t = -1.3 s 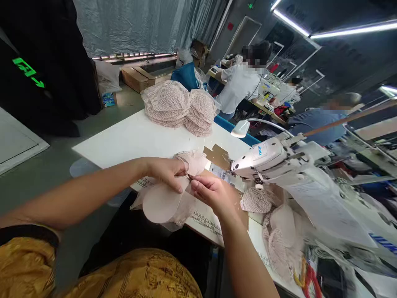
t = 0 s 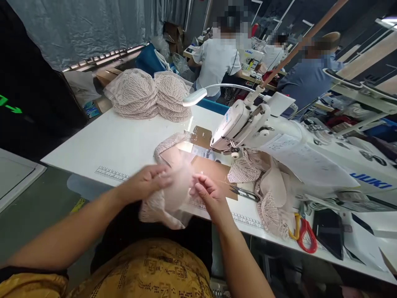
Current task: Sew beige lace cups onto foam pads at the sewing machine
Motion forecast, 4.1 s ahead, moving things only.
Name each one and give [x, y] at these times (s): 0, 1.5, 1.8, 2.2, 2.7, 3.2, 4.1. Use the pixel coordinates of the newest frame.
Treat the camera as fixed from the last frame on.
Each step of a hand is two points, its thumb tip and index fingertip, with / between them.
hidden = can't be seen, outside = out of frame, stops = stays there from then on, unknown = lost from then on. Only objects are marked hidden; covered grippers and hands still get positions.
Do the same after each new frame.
beige lace bra cup with foam pad: [169, 194] hidden [210, 191] [191, 201] [175, 221] [185, 187] [202, 181]
beige lace bra cup with foam pad: [172, 150] [128, 140] [125, 135] stops
left hand: [173, 179]/[170, 184] [143, 161]/[145, 150] [161, 201]/[172, 163] [162, 181]/[163, 185] [185, 209]/[194, 184] [186, 176]/[186, 186] [172, 220]/[157, 226]

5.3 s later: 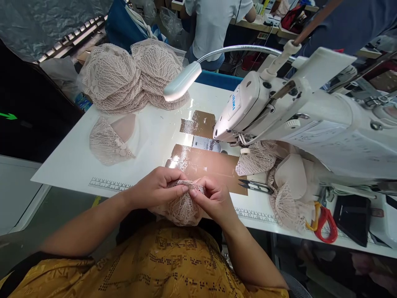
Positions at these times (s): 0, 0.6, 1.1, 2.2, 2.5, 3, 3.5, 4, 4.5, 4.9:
beige lace bra cup with foam pad: [181, 204] [187, 209] hidden [198, 149] [196, 145] [195, 142] [160, 154] [160, 154] [153, 147] [122, 144]
beige lace bra cup with foam pad: [114, 138] [114, 138] [114, 138] [114, 138] [114, 138] [114, 138] [107, 136] [137, 160] [330, 232] [183, 208]
left hand: [188, 188]/[187, 193] [195, 198]/[192, 195] unknown
right hand: [191, 190]/[195, 195] [197, 187]/[201, 194] [222, 173]/[218, 170] [218, 163]/[208, 155] [218, 161]/[208, 153] [217, 163]/[207, 154] [215, 161]/[209, 154] [190, 194]/[188, 162] [327, 224]/[347, 215] [187, 219]/[184, 219]

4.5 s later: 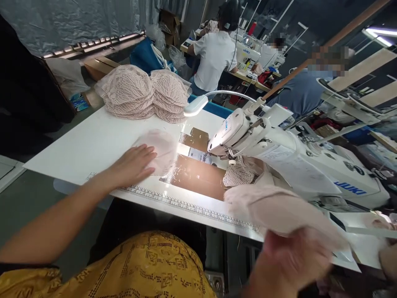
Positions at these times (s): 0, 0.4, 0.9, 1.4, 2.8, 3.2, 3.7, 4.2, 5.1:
beige lace bra cup with foam pad: [156, 151] [130, 142] stops
beige lace bra cup with foam pad: [285, 214] [179, 207] [178, 213] [184, 209] [178, 201] [180, 200] [183, 202] [156, 146] [187, 158]
left hand: [152, 167]/[155, 155] [169, 208]/[184, 189] [168, 210]/[190, 180] [167, 210]/[178, 196] [185, 196]/[183, 192] [189, 186]/[181, 188] [196, 186]/[192, 191] [162, 126]/[157, 130] [206, 165]/[203, 168]
right hand: [286, 216]/[298, 210] [183, 214]/[180, 215] [186, 195]/[181, 193] [197, 186]/[199, 187] [189, 186]/[192, 194] [190, 184]/[192, 182] [198, 187]/[199, 189] [221, 183]/[218, 179] [211, 175]/[202, 167]

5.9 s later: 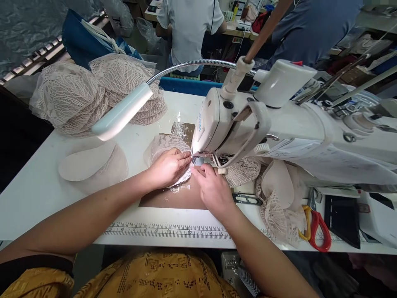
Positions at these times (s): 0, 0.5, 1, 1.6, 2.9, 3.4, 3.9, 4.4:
beige lace bra cup with foam pad: [169, 160] [165, 161] [171, 200] [172, 197] [163, 182] stops
left hand: [190, 167]/[194, 160] [173, 172]/[182, 170] [181, 191]/[187, 182] [185, 181]/[193, 167] [180, 183]/[176, 188] [178, 191]/[184, 191] [179, 191]/[189, 187] [182, 191]/[191, 187]
right hand: [204, 179]/[191, 167] [203, 178]/[192, 171] [202, 181]/[192, 177] [202, 178]/[193, 171] [204, 180]/[196, 172] [199, 201]/[188, 192] [200, 201]/[188, 194] [203, 195]/[191, 188]

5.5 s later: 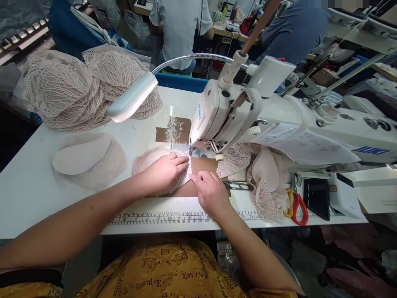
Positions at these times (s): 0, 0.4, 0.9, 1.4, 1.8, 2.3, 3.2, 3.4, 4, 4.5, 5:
beige lace bra cup with foam pad: [163, 170] [163, 169] [164, 162] [164, 150] [164, 146] [164, 152] [168, 173] [168, 173] [168, 173] [167, 174] [168, 166]
left hand: [181, 172]/[190, 164] [180, 171]/[188, 165] [177, 166]/[189, 158] [181, 164]/[190, 160] [180, 155]/[190, 153] [176, 154]/[174, 153] [182, 169]/[181, 170] [181, 169]/[178, 170] [181, 169]/[188, 164] [179, 170]/[190, 161] [179, 164]/[190, 160]
right hand: [201, 182]/[190, 177] [199, 180]/[189, 174] [200, 175]/[190, 170] [199, 168]/[189, 160] [199, 167]/[188, 157] [199, 164]/[190, 158] [202, 165]/[196, 167] [207, 164]/[205, 170] [201, 164]/[204, 175] [198, 168]/[188, 163] [197, 166]/[189, 157]

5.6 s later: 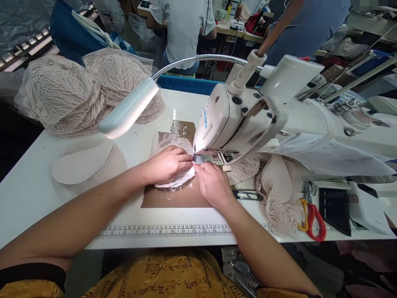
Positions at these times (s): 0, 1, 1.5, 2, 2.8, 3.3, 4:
beige lace bra cup with foam pad: [172, 163] [171, 160] [170, 160] [168, 158] [168, 158] [166, 158] [164, 150]
left hand: [185, 169]/[193, 165] [188, 180]/[192, 173] [189, 178]/[194, 171] [190, 178]/[194, 169] [189, 175]/[192, 168] [191, 177]/[192, 176] [185, 164]/[191, 157]
right hand: [202, 174]/[193, 164] [203, 173]/[193, 165] [203, 174]/[193, 164] [203, 176]/[193, 167] [205, 173]/[196, 163] [203, 178]/[194, 173] [204, 174]/[194, 166]

